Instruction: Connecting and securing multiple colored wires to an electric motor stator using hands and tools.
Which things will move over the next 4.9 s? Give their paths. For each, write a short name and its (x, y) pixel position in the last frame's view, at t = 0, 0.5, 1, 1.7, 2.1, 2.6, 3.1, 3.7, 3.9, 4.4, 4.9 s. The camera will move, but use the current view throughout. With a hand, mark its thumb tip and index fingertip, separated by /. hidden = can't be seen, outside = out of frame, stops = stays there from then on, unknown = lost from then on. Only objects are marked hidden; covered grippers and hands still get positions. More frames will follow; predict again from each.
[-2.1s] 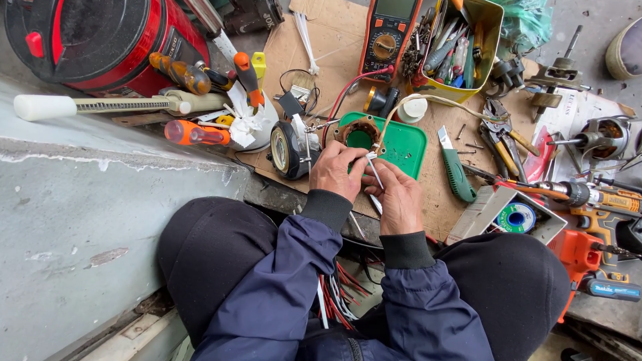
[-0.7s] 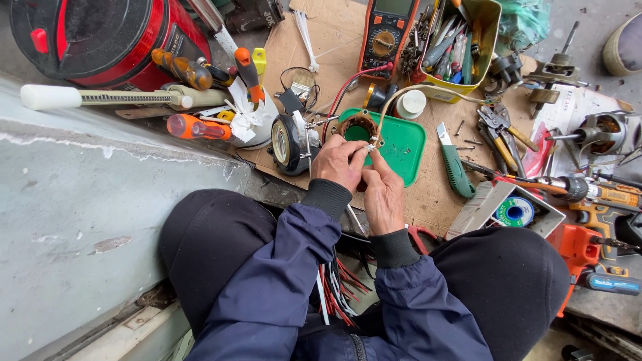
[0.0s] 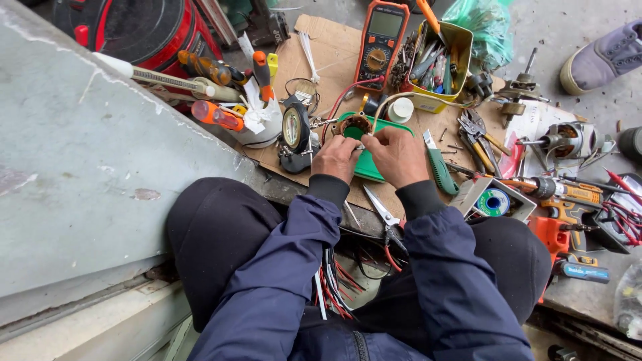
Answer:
right hand: (364, 139)/(373, 143) (367, 157)/(366, 166) (365, 160)/(364, 168) (364, 155)/(365, 163) (363, 147)/(364, 157) (359, 137)/(362, 143) (388, 140)/(385, 155) (362, 156)/(364, 166) (363, 156)/(365, 166) (373, 149)/(372, 152) (365, 149)/(365, 155)

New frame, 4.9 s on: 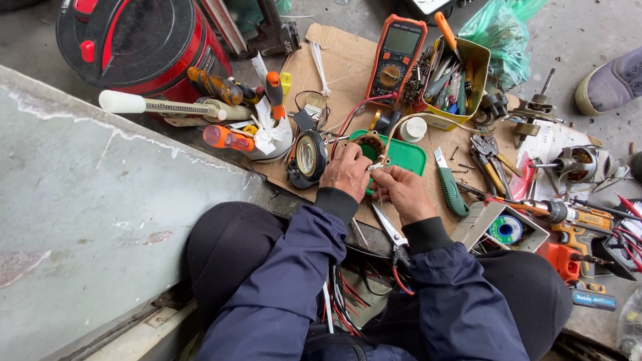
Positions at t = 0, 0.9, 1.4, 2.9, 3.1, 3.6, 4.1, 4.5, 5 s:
motor stator with copper windings and cable: (369, 148) (366, 149) (367, 148) (367, 165) (369, 168) (369, 168) (369, 169) (367, 171) (376, 175)
white zip tie: (379, 188) (386, 185) (386, 177) (384, 191) (375, 190) (375, 187) (374, 190) (371, 194) (380, 198)
left hand: (367, 170)/(367, 167) (370, 171)/(368, 167) (369, 172)/(370, 168) (376, 183)/(373, 180) (374, 190)/(376, 183) (382, 187)/(376, 181) (381, 186)/(375, 185) (383, 193)/(374, 182) (388, 194)/(381, 188)
right hand: (374, 170)/(374, 176) (377, 172)/(379, 182) (375, 159)/(378, 165) (379, 211)/(377, 217) (374, 211)/(372, 215) (370, 218)/(361, 222) (369, 222)/(360, 229) (378, 234)/(373, 240) (381, 244)/(378, 250)

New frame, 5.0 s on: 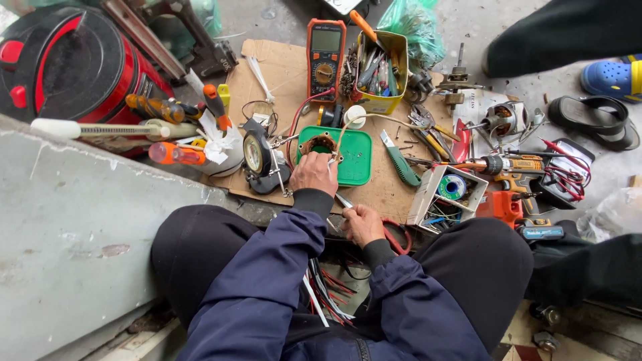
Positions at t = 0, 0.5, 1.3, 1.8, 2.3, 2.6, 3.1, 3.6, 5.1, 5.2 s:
motor stator with copper windings and cable: (321, 149) (335, 161) (379, 223) (382, 221) (377, 217) (383, 210) (419, 198) (412, 195) (358, 202) (359, 203)
white zip tie: (330, 168) (329, 178) (326, 199) (327, 198) (332, 184) (340, 173) (386, 149) (536, 143) (418, 130) (419, 133)
left hand: (335, 163)/(329, 160) (333, 158)/(328, 159) (351, 209)/(359, 205) (353, 215)/(345, 196) (331, 212)/(333, 207) (342, 215)/(343, 217) (355, 202)/(350, 178) (436, 320)/(369, 187) (380, 258)/(307, 195) (378, 258)/(308, 195)
right hand: (344, 213)/(344, 219) (362, 209)/(368, 202) (370, 232)/(398, 197) (362, 230)/(401, 203) (369, 223)/(400, 201) (373, 220)/(408, 197) (431, 220)/(453, 177) (451, 187)/(367, 167) (382, 193)/(333, 176) (381, 194)/(333, 178)

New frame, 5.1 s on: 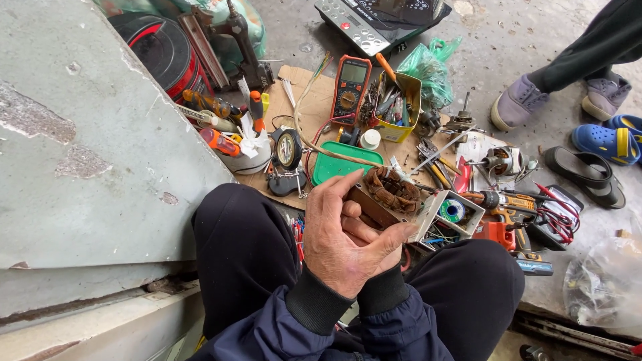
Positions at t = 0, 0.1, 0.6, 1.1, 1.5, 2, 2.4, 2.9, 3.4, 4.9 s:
motor stator with copper windings and cable: (388, 198) (389, 199) (390, 199) (398, 205) (403, 205) (394, 202) (390, 199) (389, 211) (376, 200) (369, 162)
white zip tie: (439, 151) (440, 153) (376, 183) (344, 189) (356, 184) (348, 184) (341, 189) (341, 210) (329, 197) hidden
left hand: (410, 231)/(359, 175) (408, 232)/(358, 176) (351, 220)/(339, 196) (356, 206)/(352, 197) (387, 211)/(383, 197) (380, 205)/(376, 199) (372, 201)/(373, 202) (377, 217)/(373, 221) (372, 202)/(368, 204) (377, 163)/(365, 161)
right hand: (405, 200)/(363, 183) (404, 201)/(363, 185) (419, 197)/(399, 173) (399, 204)/(410, 177) (410, 200)/(410, 180) (400, 198)/(403, 178) (390, 202)/(404, 179) (387, 226)/(401, 197) (385, 212)/(387, 182) (430, 176)/(435, 171)

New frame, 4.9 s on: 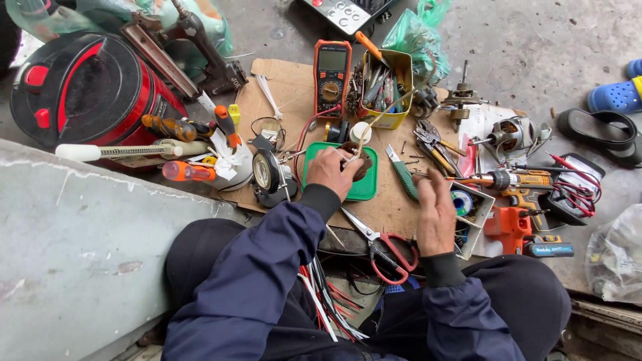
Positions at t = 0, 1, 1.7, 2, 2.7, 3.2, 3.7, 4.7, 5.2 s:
bundle of white zip ties: (269, 97) hidden (278, 94) (278, 86) (354, 92) (344, 103) (341, 102) (353, 130) (379, 144)
white zip tie: hidden hidden hidden hidden hidden hidden hidden (446, 90) (414, 74)
left hand: (362, 163)/(349, 160) (241, 47)/(255, 43) (148, 4)/(164, 3) outside (384, 109)/(374, 115) (364, 110)/(368, 101) (374, 113)/(375, 106) (377, 129)/(381, 136) (417, 158)/(413, 167)
right hand: (421, 180)/(428, 167) (334, 125)/(326, 108) (287, 111)/(299, 117) (290, 101)/(297, 106) (385, 122)/(397, 110) (398, 137)/(398, 128) (391, 135)/(397, 125) (480, 116)/(482, 118) (456, 115)/(453, 116)

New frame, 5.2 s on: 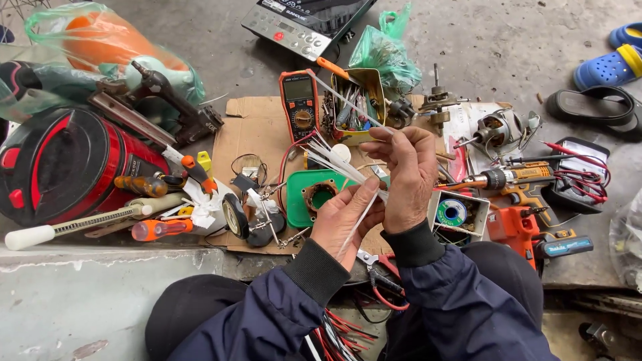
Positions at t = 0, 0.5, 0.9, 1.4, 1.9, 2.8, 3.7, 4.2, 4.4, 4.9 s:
motor stator with copper windings and cable: (321, 198) (321, 198) (321, 198) (321, 198) (321, 198) (314, 198) (310, 184) stops
bundle of white zip ties: (346, 168) (331, 151) (222, 125) (237, 128) stops
white zip tie: hidden hidden (299, 232) (299, 232) (299, 232) (298, 184) (279, 157) (276, 157) stops
white zip tie: (346, 101) (340, 110) (341, 146) (298, 225) (300, 235) (342, 218) (330, 187) (320, 180) stops
left hand: (375, 183)/(376, 191) (359, 181)/(353, 197) (221, 114)/(199, 120) (330, 235)/(337, 226) (333, 246)/(333, 242) (314, 213)/(309, 187) (303, 181)/(300, 173) stops
right hand: (400, 134)/(398, 135) (397, 140)/(400, 141) (391, 160)/(395, 160) (351, 251)/(354, 242) (342, 255)/(343, 240) (354, 237)/(350, 238) (339, 197)/(341, 207) (334, 188)/(338, 196) (333, 187)/(336, 195) (331, 184)/(334, 191)

